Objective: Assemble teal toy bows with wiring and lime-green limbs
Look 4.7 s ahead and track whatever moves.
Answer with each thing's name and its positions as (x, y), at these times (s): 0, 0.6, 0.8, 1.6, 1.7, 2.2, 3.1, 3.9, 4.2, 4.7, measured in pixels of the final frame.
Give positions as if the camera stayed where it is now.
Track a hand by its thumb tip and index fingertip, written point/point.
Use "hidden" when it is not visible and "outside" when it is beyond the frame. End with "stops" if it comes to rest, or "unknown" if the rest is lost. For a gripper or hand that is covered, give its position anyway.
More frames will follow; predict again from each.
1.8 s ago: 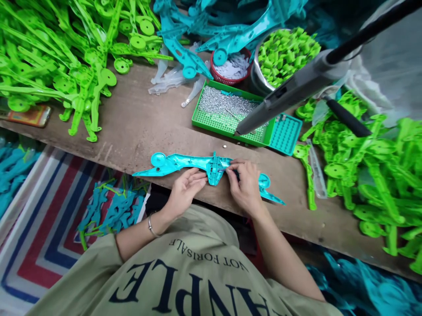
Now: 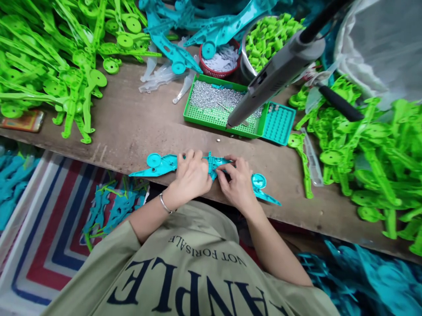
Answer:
teal toy bow body: (212, 165) (211, 167) (214, 166) (221, 171) stops
thin red and blue wire: (216, 166) (212, 166) (209, 165) (201, 163) (199, 161) (188, 161) (181, 162) (172, 155) (174, 153) (167, 156)
left hand: (206, 173)/(204, 172) (197, 164)/(200, 168) (193, 164)/(196, 168) (186, 162)/(191, 164) (181, 161)/(186, 162) (143, 152)/(145, 151) (137, 149)/(130, 148) (160, 155)/(162, 156) (164, 158)/(168, 154) (158, 153)/(165, 154)
right hand: (218, 169)/(216, 173) (221, 174)/(216, 169) (228, 172)/(219, 169) (222, 168)/(216, 165) (227, 168)/(220, 164) (257, 171)/(249, 169) (240, 171)/(237, 171) (180, 159)/(177, 160) (184, 155)/(181, 158) (172, 156)/(173, 150)

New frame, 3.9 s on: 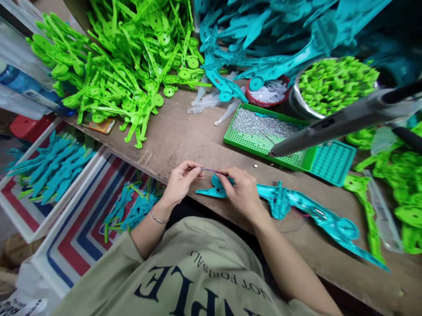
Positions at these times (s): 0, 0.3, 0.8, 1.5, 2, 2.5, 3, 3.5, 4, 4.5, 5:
thin red and blue wire: (211, 170) (214, 168) (206, 170) (213, 167) (220, 168) (232, 167) (248, 171) (248, 171) (247, 171) stops
lime-green bow limb: (136, 118) (136, 118) (136, 118) (136, 118) (136, 118) (138, 117) (204, 184) (213, 181) (213, 176) (208, 172) (211, 169)
left hand: (203, 168)/(201, 169) (204, 172)/(208, 169) (201, 166)/(205, 167) (204, 177)/(211, 173) (190, 164)/(190, 151) (145, 126)/(143, 121) (181, 176)/(193, 175) (190, 169)/(202, 170) (195, 162)/(206, 163) (212, 180)/(224, 180) (213, 181)/(223, 175)
right hand: (217, 175)/(213, 175) (224, 172)/(220, 175) (212, 171)/(212, 165) (210, 175)/(207, 178) (214, 174)/(220, 179) (229, 171)/(231, 176) (245, 173)/(245, 176) (244, 173)/(245, 177) (243, 174)/(243, 177) stops

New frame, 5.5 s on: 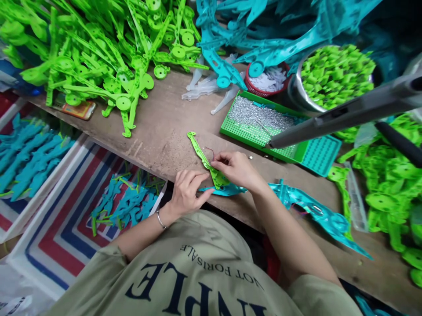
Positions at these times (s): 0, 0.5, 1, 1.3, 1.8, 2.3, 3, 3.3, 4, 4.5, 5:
lime-green bow limb: (206, 162) (202, 161) (203, 161) (203, 161) (203, 161) (203, 161) (203, 162) (200, 162) (199, 164) stops
left hand: (214, 189)/(210, 177) (213, 186)/(209, 175) (207, 180)/(208, 176) (201, 173)/(202, 166) (213, 166)/(207, 166) (213, 169)/(208, 162) (209, 172)/(197, 147) (205, 167)/(199, 153) (206, 161)/(198, 155) (204, 164)/(198, 157) (205, 164)/(201, 153)
right hand: (212, 163)/(214, 169) (210, 163)/(209, 167) (212, 164)/(210, 168) (210, 164)/(210, 169) (212, 169)/(210, 167) (212, 174)/(205, 167) (202, 160)/(196, 154) (204, 156)/(197, 155) (204, 157)/(193, 158) (191, 160)/(183, 159) (200, 157)/(192, 160)

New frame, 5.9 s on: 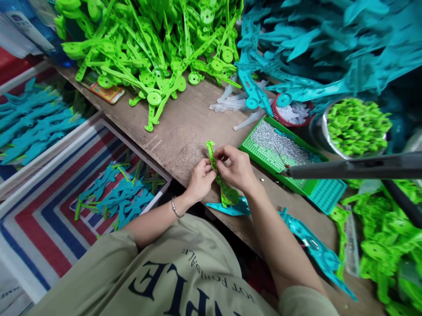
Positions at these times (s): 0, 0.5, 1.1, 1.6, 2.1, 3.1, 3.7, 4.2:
thin red and blue wire: hidden hidden hidden (227, 186) (228, 186) (230, 184) (227, 183) (235, 193)
lime-green bow limb: (218, 174) (218, 173) (215, 165) (221, 175) stops
left hand: (220, 172)/(217, 164) (220, 172)/(217, 163) (222, 171)/(215, 166) (226, 179)/(217, 167) (233, 184)/(217, 167) (233, 184)/(217, 164) (232, 183)/(217, 161) (227, 182)/(213, 152)
right hand: (219, 162)/(214, 161) (218, 159)/(214, 158) (215, 168)/(208, 168) (234, 193)/(229, 191) (233, 200)/(225, 196) (236, 192)/(232, 195) (233, 195)/(228, 196) (242, 199)/(237, 200)

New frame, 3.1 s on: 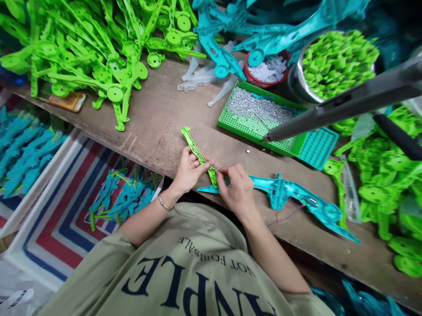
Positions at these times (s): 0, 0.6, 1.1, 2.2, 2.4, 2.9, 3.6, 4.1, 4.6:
thin red and blue wire: (213, 166) (211, 165) (221, 173) (227, 175) (228, 173) (229, 174) (239, 176) (243, 177) (245, 174)
left hand: (214, 165)/(197, 149) (214, 165)/(196, 146) (210, 164)/(190, 138) (224, 194)/(226, 178) (225, 193)/(226, 178) (225, 193)/(227, 177) (226, 190)/(225, 176) (224, 189)/(237, 175) (224, 189)/(237, 174)
right hand: (220, 172)/(217, 176) (218, 175)/(215, 178) (228, 177)/(225, 180) (236, 173)/(231, 174) (236, 172)/(231, 174) (237, 172)/(231, 174) (244, 179)/(239, 180) (245, 180)/(238, 182) (249, 176)/(242, 178)

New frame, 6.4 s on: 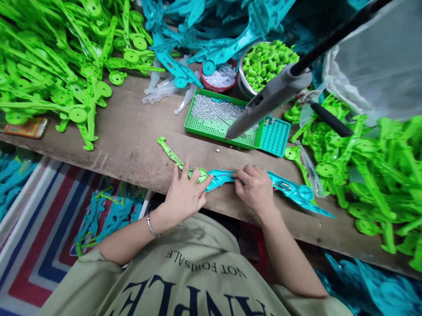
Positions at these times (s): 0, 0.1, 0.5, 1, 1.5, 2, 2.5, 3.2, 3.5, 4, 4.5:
thin red and blue wire: (224, 174) (223, 173) (217, 178) (212, 179) (214, 173) stops
translucent plastic limb insert: (187, 98) (187, 98) (186, 100) (167, 103) (136, 173) (162, 194) (172, 169) stops
left hand: (201, 191)/(211, 176) (201, 191)/(211, 176) (177, 118)/(176, 109) (156, 107)/(147, 104) (107, 141)/(102, 135) (145, 168)/(138, 161) (175, 164)/(162, 153) (177, 164)/(161, 152) (178, 165)/(159, 148) (175, 166)/(162, 144) (176, 164)/(166, 145)
right hand: (237, 176)/(232, 178) (237, 176)/(231, 178) (238, 177)/(232, 178) (238, 177)/(233, 178) (238, 177)/(235, 176) (185, 212)/(178, 201) (207, 181)/(205, 174) (197, 168)/(190, 166) (192, 170)/(186, 167) (185, 176)/(183, 170) (185, 176)/(183, 171)

